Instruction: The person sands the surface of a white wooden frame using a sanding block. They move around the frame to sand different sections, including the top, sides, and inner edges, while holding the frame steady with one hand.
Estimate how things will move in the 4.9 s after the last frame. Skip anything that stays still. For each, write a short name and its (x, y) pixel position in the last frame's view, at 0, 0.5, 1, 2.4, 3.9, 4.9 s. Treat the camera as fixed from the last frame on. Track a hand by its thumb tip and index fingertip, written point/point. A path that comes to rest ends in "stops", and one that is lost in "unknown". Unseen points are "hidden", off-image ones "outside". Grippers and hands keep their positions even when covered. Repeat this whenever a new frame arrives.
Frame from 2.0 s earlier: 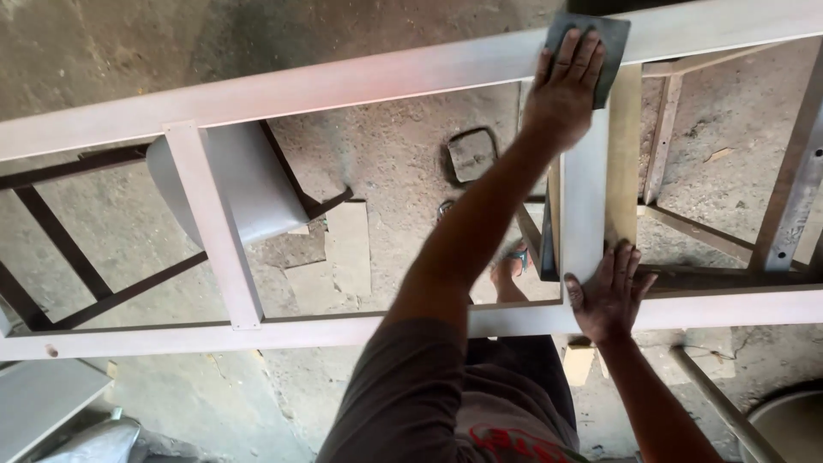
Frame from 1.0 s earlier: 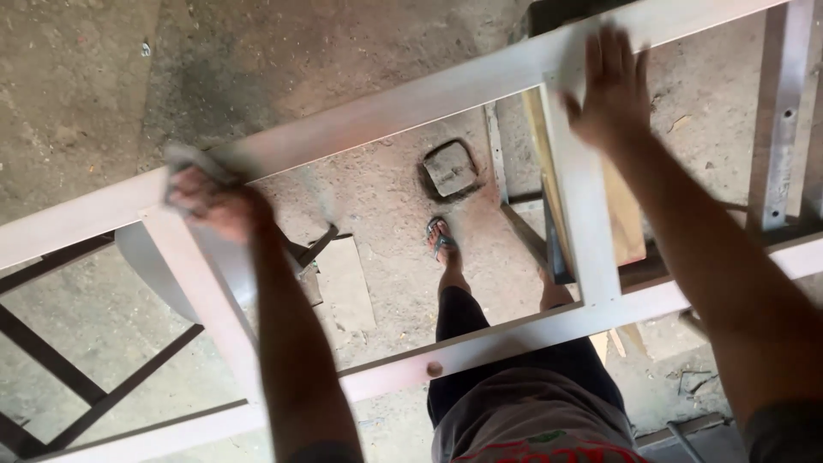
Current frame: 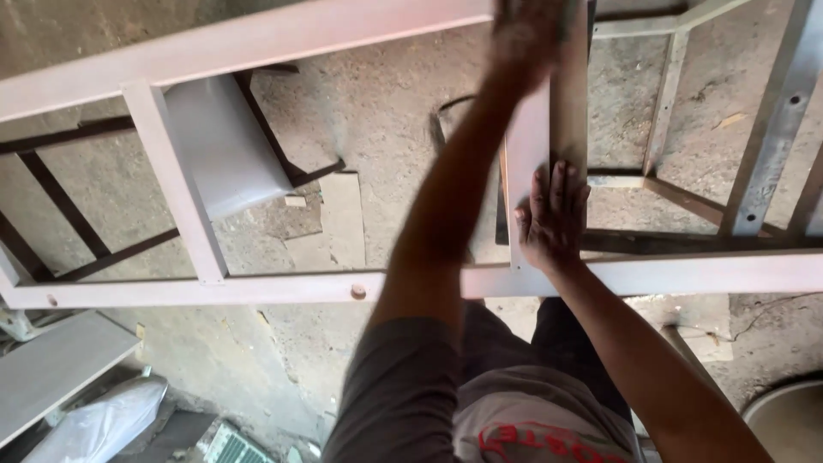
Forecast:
dark gray sandpaper sheet: (534, 10) (521, 48) (520, 220) (457, 270) outside outside
left hand: (548, 51)/outside (551, 56)/(548, 38) (533, 258)/(539, 218) (469, 287)/(465, 269) outside outside
right hand: (517, 211)/(539, 171) (521, 214)/(544, 176) (553, 293)/(605, 248) (674, 297)/(722, 259) outside outside

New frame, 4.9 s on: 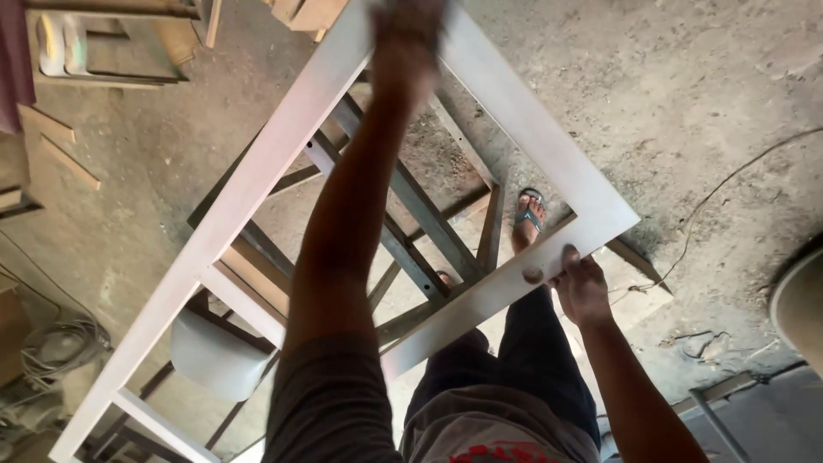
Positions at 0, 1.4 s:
dark gray sandpaper sheet: (409, 15) (285, 147)
left hand: (412, 58)/outside (305, 150)/(286, 135)
right hand: (565, 249)/(564, 255) (575, 248)/(584, 245)

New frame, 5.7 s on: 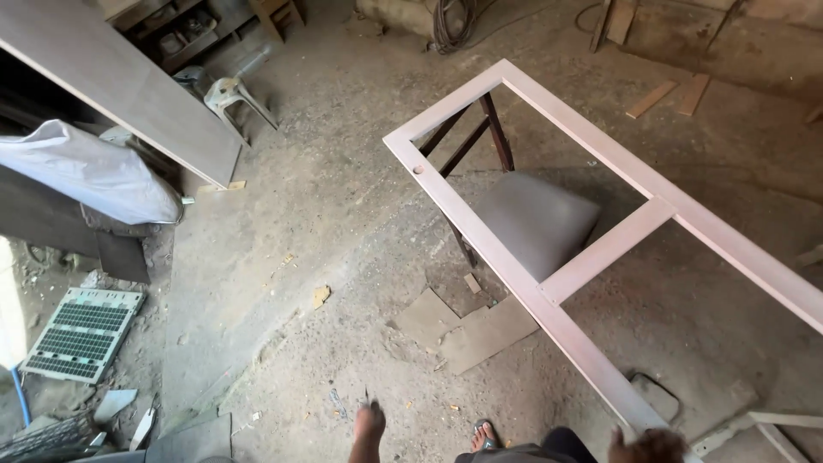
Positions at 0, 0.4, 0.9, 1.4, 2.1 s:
dark gray sandpaper sheet: (368, 399) (413, 309) (469, 213) (408, 146) (456, 151)
left hand: (375, 394)/(371, 402) (422, 320)/(408, 307) (474, 236)/(483, 206) (418, 161)/(418, 143) (456, 153)/(457, 140)
right hand: (606, 418)/(663, 415) (570, 360)/(609, 341) (572, 352)/(605, 336) (576, 353)/(622, 346) (582, 369)/(619, 352)

